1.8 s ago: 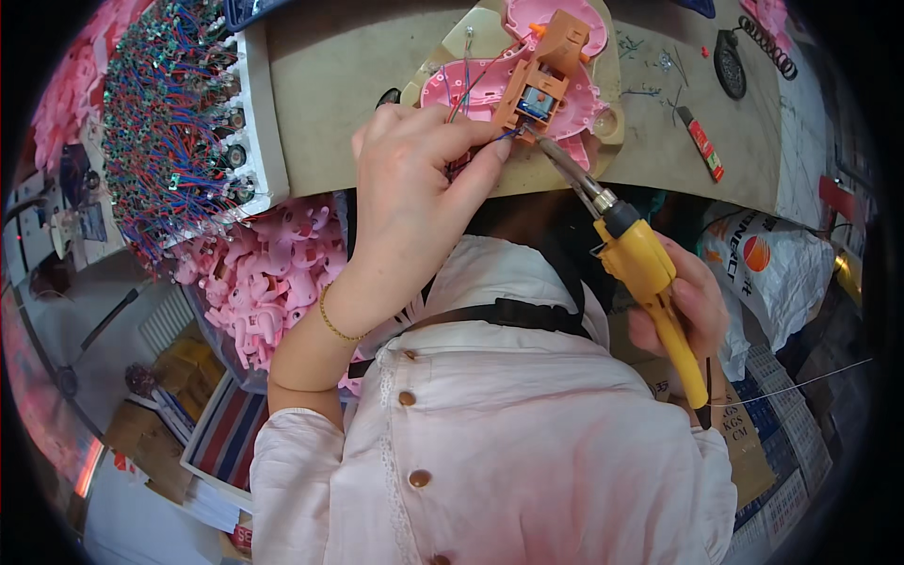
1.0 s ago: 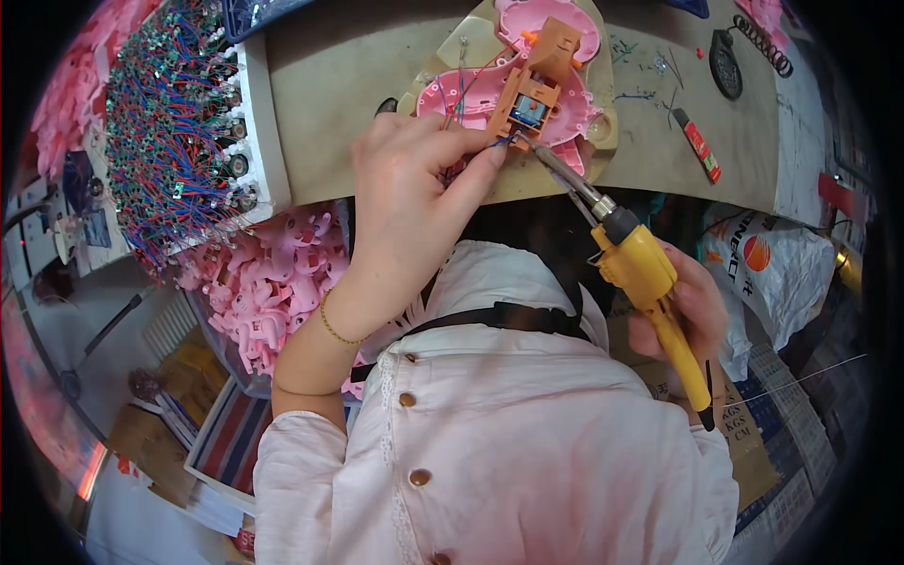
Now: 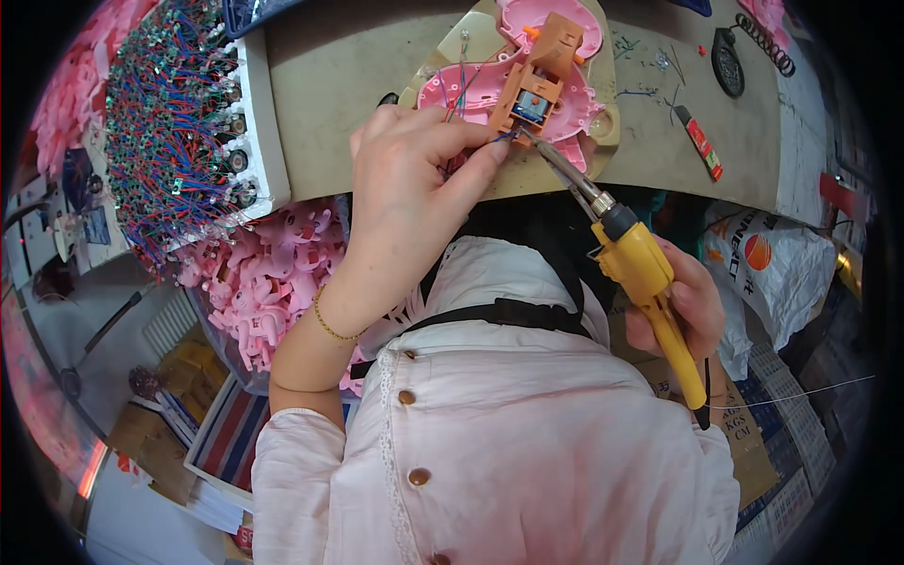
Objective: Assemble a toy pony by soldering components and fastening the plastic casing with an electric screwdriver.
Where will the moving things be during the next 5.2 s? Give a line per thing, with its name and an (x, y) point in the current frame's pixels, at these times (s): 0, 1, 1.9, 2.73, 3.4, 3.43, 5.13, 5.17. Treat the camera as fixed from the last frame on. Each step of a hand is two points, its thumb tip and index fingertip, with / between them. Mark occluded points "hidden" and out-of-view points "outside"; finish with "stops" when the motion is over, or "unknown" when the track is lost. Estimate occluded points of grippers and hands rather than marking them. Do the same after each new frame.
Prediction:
yellow soldering gun: (636, 263) (668, 258) (667, 240) (673, 238) (710, 231) (712, 234) (658, 257) (659, 257)
wire harness with small circuit board: (453, 160) (455, 143) (454, 155) (456, 157) (454, 141) (456, 144) (463, 165) (462, 164)
left hand: (494, 152)/(491, 147) (470, 166)/(462, 147) (498, 144)/(485, 141) (499, 145)/(486, 141) (459, 129)/(453, 75) (461, 132)/(457, 88) (510, 148)/(498, 148) (509, 148)/(497, 148)
right hand: (613, 322)/(671, 290) (647, 334)/(710, 290) (657, 317)/(715, 247) (662, 317)/(726, 251) (694, 305)/(748, 249) (697, 306)/(748, 250) (643, 336)/(705, 270) (644, 333)/(707, 271)

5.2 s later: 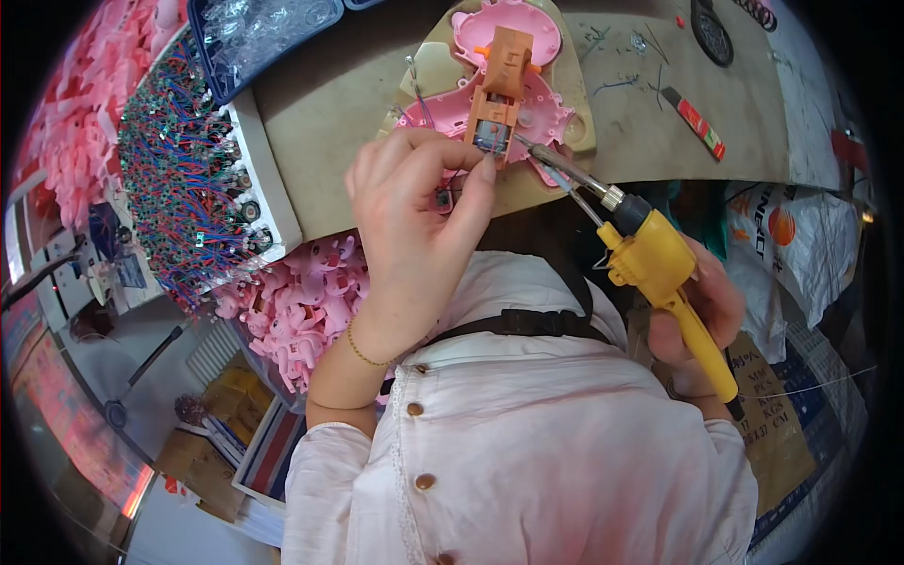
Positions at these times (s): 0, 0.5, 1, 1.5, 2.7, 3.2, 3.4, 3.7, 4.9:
yellow soldering gun: (651, 258) (745, 210) (734, 192) (701, 211) (645, 237) (675, 218) (733, 174) hidden (795, 65)
orange gearbox with motor: (497, 99) (497, 99) (472, 121) (470, 117) (470, 117) (470, 117) (470, 117) (470, 117) (541, 141)
wire harness with small circuit board: (444, 195) (430, 170) (430, 170) (448, 175) (446, 167) (458, 152) hidden hidden (428, 123)
left hand: (485, 172)/(473, 174) (427, 152)/(420, 99) (441, 123)/(432, 110) (489, 149)/(479, 144) (493, 147)/(480, 149) (505, 137)/(490, 139) (479, 150)/(465, 148) (452, 157)/(444, 149) (405, 159)/(401, 125)
right hand: (644, 337)/(702, 269) (750, 259)/(773, 212) (746, 239)/(764, 190) (712, 303)/(738, 217) (640, 305)/(694, 251) (664, 296)/(723, 232) (734, 227)/(754, 175) unknown

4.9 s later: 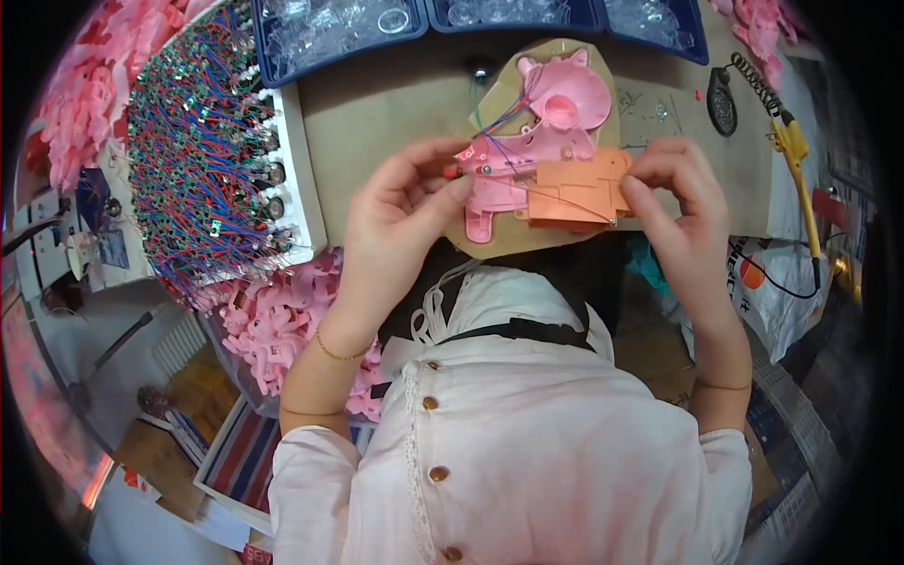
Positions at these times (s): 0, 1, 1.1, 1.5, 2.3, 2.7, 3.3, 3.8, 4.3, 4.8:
orange gearbox with motor: (578, 191) hidden hidden hidden (562, 181) (528, 239) stops
wire harness with small circuit board: (490, 158) (473, 179) (472, 180) (472, 179) (505, 131) (506, 138) (478, 133) (489, 135) (509, 131) (513, 124)
left hand: (462, 186)/(461, 153) (453, 217)/(461, 184) (454, 218)/(460, 180) (459, 223)/(465, 180) (467, 134)/(458, 112) (514, 133)/(501, 132) (499, 122)/(501, 117) (508, 137)/(500, 118) stops
right hand: (639, 181)/(641, 168) (512, 191)/(513, 179) (510, 188)/(510, 174) (488, 172)/(483, 148) (608, 162)/(608, 138) (570, 281)/(581, 265) (594, 200)/(579, 178) (547, 166)/(545, 153) (534, 175)/(528, 155) (537, 174)/(530, 153)

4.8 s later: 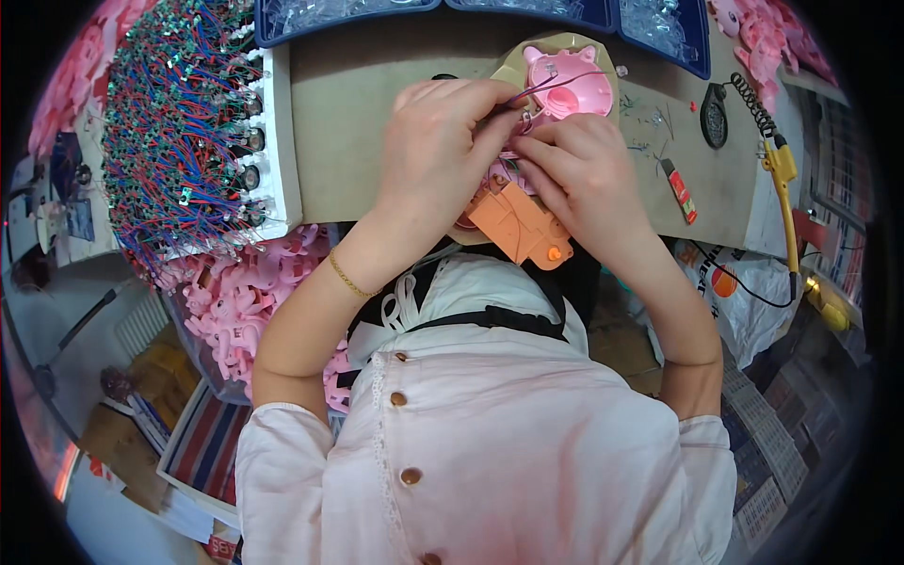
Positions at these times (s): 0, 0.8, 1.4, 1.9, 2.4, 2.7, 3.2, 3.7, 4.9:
orange gearbox with motor: (520, 226) (520, 226) (520, 226) (549, 174) (524, 165) (529, 163) (547, 157) (538, 162) (538, 162)
wire harness with small circuit board: (513, 110) (510, 118) (500, 106) (468, 93) (476, 105) (476, 105) (476, 105) (476, 105) (466, 117)
left hand: (513, 118)/(507, 102) (509, 123)/(505, 107) (501, 104)/(493, 95) (468, 68)/(486, 71) (446, 219)/(464, 179) (452, 222)/(472, 177) (503, 177)/(529, 134) (461, 124)/(451, 104) (470, 126)/(472, 114)
right hand: (531, 163)/(526, 141) (533, 158)/(528, 138) (540, 167)/(540, 141) (568, 213)/(561, 142) (569, 196)/(533, 127) (567, 191)/(534, 126) (581, 186)/(590, 136) (578, 130)/(570, 94) (465, 74)/(465, 68)

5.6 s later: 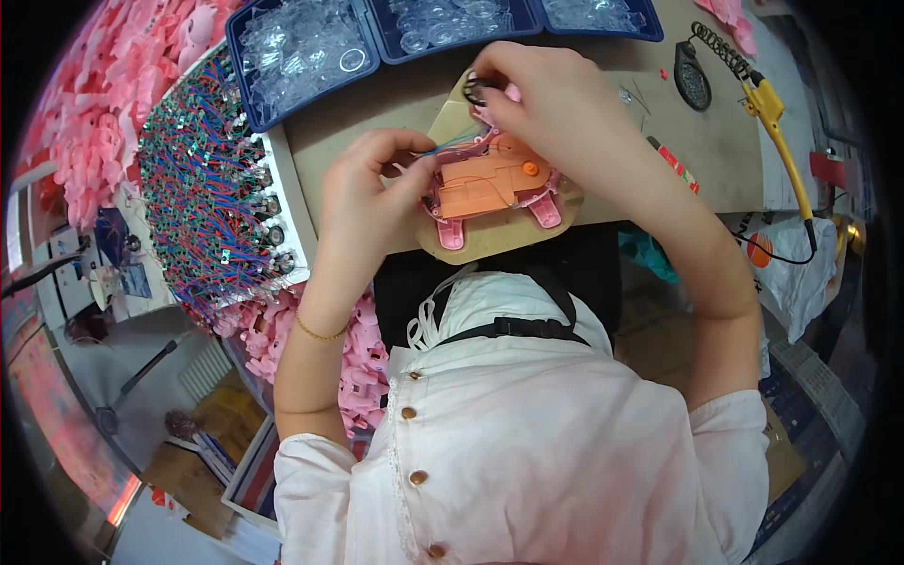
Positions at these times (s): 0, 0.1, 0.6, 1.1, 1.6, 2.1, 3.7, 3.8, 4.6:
wire harness with small circuit board: (429, 154) (457, 156) (480, 170) (474, 150) (476, 156) (471, 145) (494, 175) (494, 174) (479, 178)
small round black speaker: (477, 92) (501, 98) (509, 122) stops
left hand: (429, 162)/(425, 147) (448, 165)/(444, 151) (471, 186)/(472, 171) (465, 161)/(460, 140) (465, 169)/(464, 150) (462, 156)/(458, 147) (484, 210)/(491, 186) (484, 209)/(492, 185) (494, 236)/(509, 208)
right hand: (490, 98)/(487, 75) (513, 103)/(512, 83) (519, 115)/(514, 107) (525, 111)/(520, 94) (513, 108)/(503, 98) (491, 216)/(479, 196) (584, 179)/(593, 168) (583, 189)/(591, 179) (560, 176)/(553, 158)

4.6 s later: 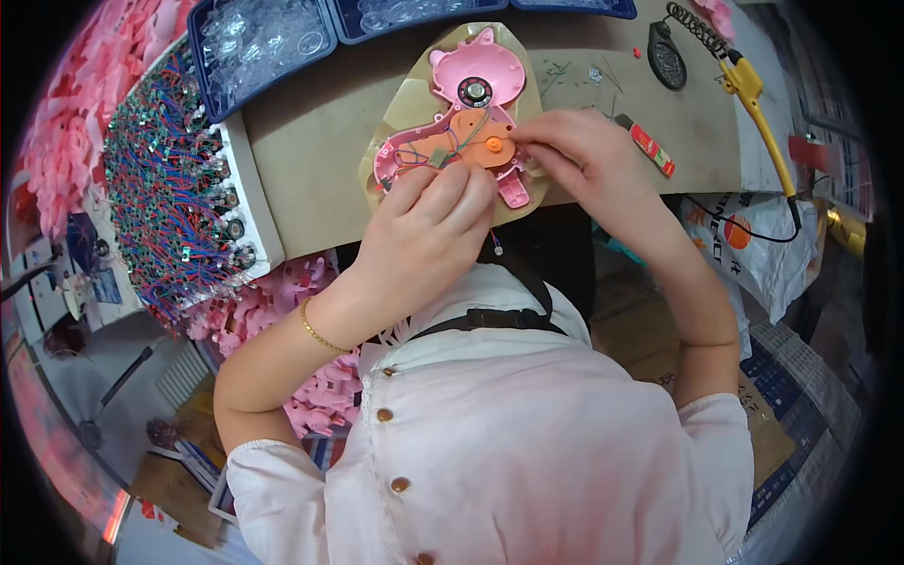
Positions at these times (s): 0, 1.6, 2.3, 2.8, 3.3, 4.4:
pink pony casing half with blue lever: hidden hidden hidden (285, 150) (333, 243) (313, 177)
small clear plastic piece: hidden hidden outside (554, 151) (526, 147) (526, 152)
left hand: (460, 219)/(475, 188) (337, 137)/(335, 78) unknown
right hand: (528, 154)/(521, 136) (423, 24)/(428, 18) outside (558, 177)/(544, 143) (527, 175)/(543, 142) (522, 224)/(490, 218)

